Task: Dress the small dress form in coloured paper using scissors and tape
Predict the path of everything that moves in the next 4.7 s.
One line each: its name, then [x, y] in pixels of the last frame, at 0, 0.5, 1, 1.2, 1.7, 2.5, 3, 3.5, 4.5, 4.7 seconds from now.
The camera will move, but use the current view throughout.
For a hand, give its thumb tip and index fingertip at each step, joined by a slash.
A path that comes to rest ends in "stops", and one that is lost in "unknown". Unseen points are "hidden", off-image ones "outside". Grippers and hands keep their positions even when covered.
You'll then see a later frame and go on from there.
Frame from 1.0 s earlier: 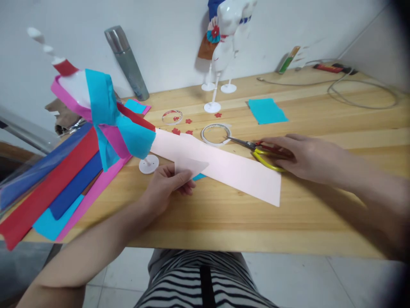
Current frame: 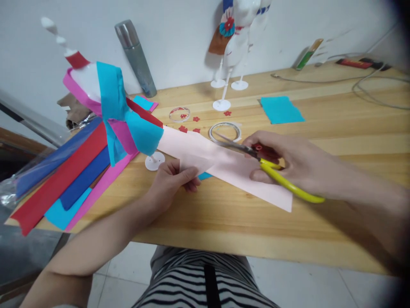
scissors with red and yellow handles: [264, 161] [253, 175] [251, 179] [251, 178] [251, 178] [244, 177] stops
right hand: [242, 172]/[246, 155] [233, 186]/[241, 175] [230, 191]/[237, 178] [231, 191]/[239, 178] [229, 189]/[246, 182] [225, 189]/[229, 175] [227, 191]/[229, 176] [225, 191]/[232, 177] [223, 189]/[235, 179] [229, 188]/[238, 180]

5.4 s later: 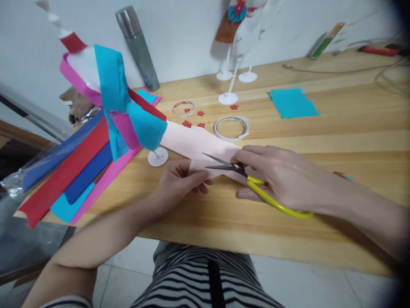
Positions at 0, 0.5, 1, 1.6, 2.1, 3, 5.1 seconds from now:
scissors with red and yellow handles: [251, 175] [250, 177] [248, 177] [261, 166] [258, 173] [260, 173] [293, 159]
right hand: [227, 189]/[231, 174] [224, 190]/[243, 181] [224, 190]/[245, 181] [232, 179]/[252, 172] [233, 183]/[246, 174] [238, 186]/[257, 177] [258, 150]/[252, 142]

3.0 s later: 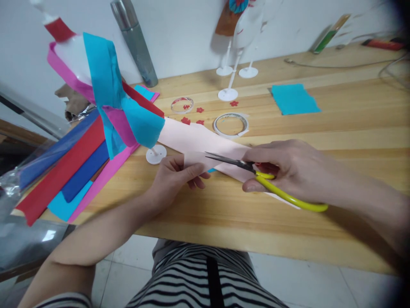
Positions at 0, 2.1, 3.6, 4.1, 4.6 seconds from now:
scissors with red and yellow handles: [259, 171] [293, 156] [309, 149] stops
small pale pink paper piece: [199, 160] [203, 164] [157, 124] [152, 121] [148, 122]
small dress form in turquoise and magenta paper: [112, 103] [112, 103] [113, 111] [115, 110] [119, 110]
left hand: [209, 165]/[205, 173] [208, 171]/[202, 177] [115, 116]/[108, 86] [113, 105]/[110, 88] [136, 108]/[111, 93]
right hand: [236, 184]/[256, 175] [258, 147]/[252, 139] [145, 121]/[166, 126] [142, 121]/[161, 127] [141, 124]/[156, 128]

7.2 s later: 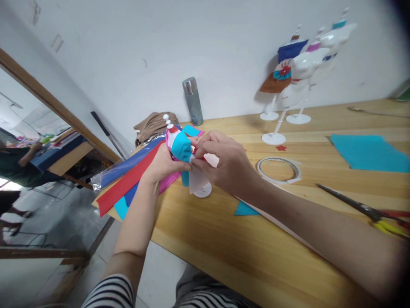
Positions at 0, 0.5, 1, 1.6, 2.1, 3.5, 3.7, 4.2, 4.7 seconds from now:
right hand: [195, 156]/[199, 165] [192, 159]/[199, 159] [191, 164]/[199, 152] [191, 162]/[202, 154] [200, 165]/[203, 163] [198, 163]/[196, 161] [197, 163]/[196, 161] [196, 160]/[202, 161] [194, 163]/[199, 159]

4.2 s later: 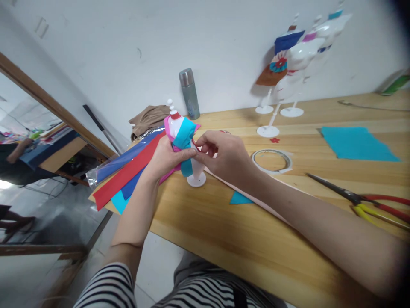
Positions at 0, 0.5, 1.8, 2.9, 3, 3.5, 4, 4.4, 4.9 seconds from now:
small pale pink paper piece: [197, 167] [197, 168] [198, 165] [200, 162] [200, 162] [204, 159] [214, 166] [214, 171] [214, 173]
small dress form in turquoise and magenta paper: [184, 145] [184, 146] [184, 147] [186, 145] [186, 145] [191, 143] [197, 158] [198, 164] [198, 165]
left hand: [196, 152]/[193, 138] [196, 152]/[192, 142] [188, 157]/[187, 147] [197, 157]/[190, 145] [196, 156]/[189, 143] [203, 154]/[197, 144] [211, 157]/[208, 153] [209, 161]/[209, 159] [208, 162]/[209, 159]
right hand: [193, 151]/[199, 152] [191, 154]/[196, 150] [196, 156]/[195, 150] [197, 152]/[199, 155] [197, 153]/[197, 153] [202, 149]/[200, 148] [206, 156]/[212, 158] [204, 163]/[214, 163] [204, 161]/[213, 164]

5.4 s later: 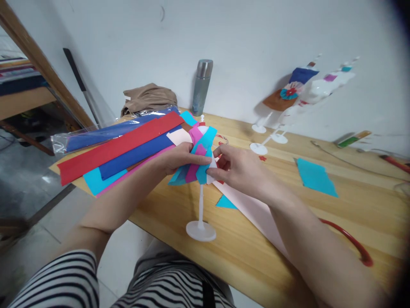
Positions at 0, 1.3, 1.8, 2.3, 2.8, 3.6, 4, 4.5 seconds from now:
small pale pink paper piece: [211, 171] [220, 167] [121, 188] [154, 197] [220, 171] [218, 172] [221, 179] [215, 182]
small dress form in turquoise and magenta paper: [201, 160] [200, 162] [150, 161] [167, 164] [202, 167] [203, 165] [202, 165] [199, 162]
left hand: [215, 163]/[211, 160] [204, 167]/[207, 162] [192, 157]/[182, 159] [191, 160]/[179, 162] [205, 172]/[212, 164] [202, 170]/[213, 167] [201, 171]/[214, 166] [196, 171]/[210, 166]
right hand: [208, 170]/[214, 164] [219, 192]/[214, 205] [251, 150]/[257, 168] [229, 174]/[227, 188] unknown

